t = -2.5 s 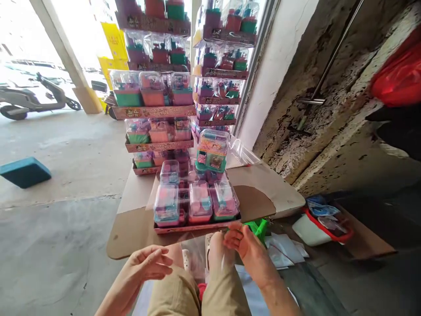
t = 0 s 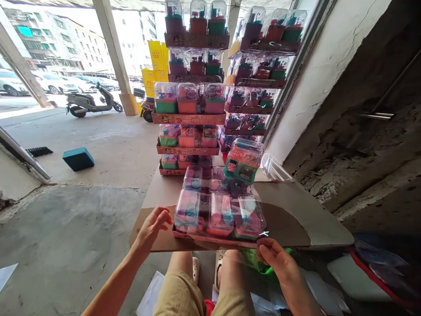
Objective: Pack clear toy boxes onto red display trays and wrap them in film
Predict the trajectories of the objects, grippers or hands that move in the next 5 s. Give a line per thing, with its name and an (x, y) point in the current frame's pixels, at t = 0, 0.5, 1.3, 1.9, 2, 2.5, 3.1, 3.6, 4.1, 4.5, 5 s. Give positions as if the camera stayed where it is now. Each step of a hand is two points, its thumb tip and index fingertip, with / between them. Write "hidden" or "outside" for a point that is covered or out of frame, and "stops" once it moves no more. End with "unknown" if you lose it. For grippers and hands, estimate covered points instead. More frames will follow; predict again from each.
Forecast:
left hand: (170, 210)/(171, 216) (182, 236)/(178, 234) (181, 239)/(180, 238) (181, 236)/(182, 239) (181, 237)/(182, 239) (179, 236)/(174, 234) (178, 236)/(172, 234) (178, 235)/(172, 233) (178, 235)/(173, 233) (178, 235)/(172, 233) (178, 234)/(176, 226)
right hand: (262, 244)/(258, 244) (255, 255)/(254, 254) (252, 255)/(252, 255) (254, 249)/(252, 249) (254, 248)/(252, 248) (254, 248)/(253, 248) (253, 247)/(252, 249) (253, 247)/(252, 248) (253, 247)/(252, 248) (253, 247)/(252, 249) (253, 246)/(256, 248)

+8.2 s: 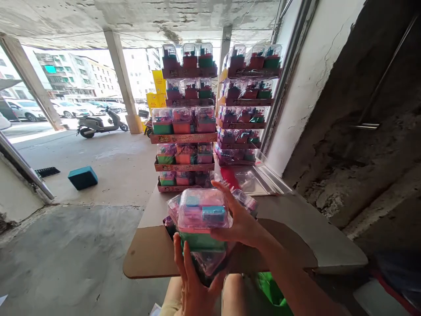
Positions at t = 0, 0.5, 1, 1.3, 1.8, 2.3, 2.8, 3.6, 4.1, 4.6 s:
red display tray of toy boxes: (209, 228) (212, 223) (218, 224) (213, 220) stops
clear plastic film wrap: (209, 221) (213, 218) (219, 218) (215, 215) (212, 225) (213, 225) (210, 224) stops
thin adhesive backing strip: hidden hidden hidden hidden hidden hidden hidden (180, 256) (207, 263) hidden
left hand: (217, 263)/(184, 243) (210, 272)/(190, 252) (186, 262)/(177, 223) (174, 245)/(175, 215) (181, 245)/(177, 249) (179, 245)/(174, 251) (174, 258)/(169, 264) (173, 257)/(168, 272) (169, 253)/(166, 266) (170, 257)/(163, 268)
right hand: (211, 229)/(213, 179) (237, 159)/(234, 156) (267, 221)/(257, 224) (266, 243)/(257, 237) (256, 246)/(255, 252) (251, 252)/(254, 257) (190, 278)/(191, 260) (168, 271)/(174, 278) outside (290, 309)/(291, 302)

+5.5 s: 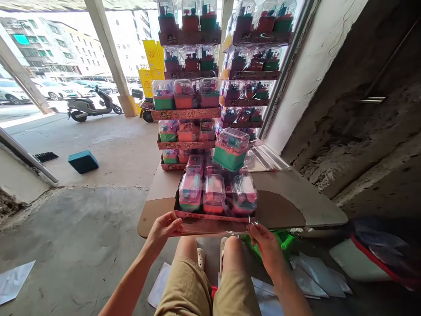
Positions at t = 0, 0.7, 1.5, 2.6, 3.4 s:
left hand: (184, 219)/(175, 226) (183, 214)/(184, 219) (183, 214)/(184, 219) (180, 212)/(180, 219) (186, 216)/(183, 215)
right hand: (250, 226)/(248, 229) (248, 219)/(249, 225) (247, 219)/(248, 224) (245, 218)/(250, 225) (224, 218)/(254, 208)

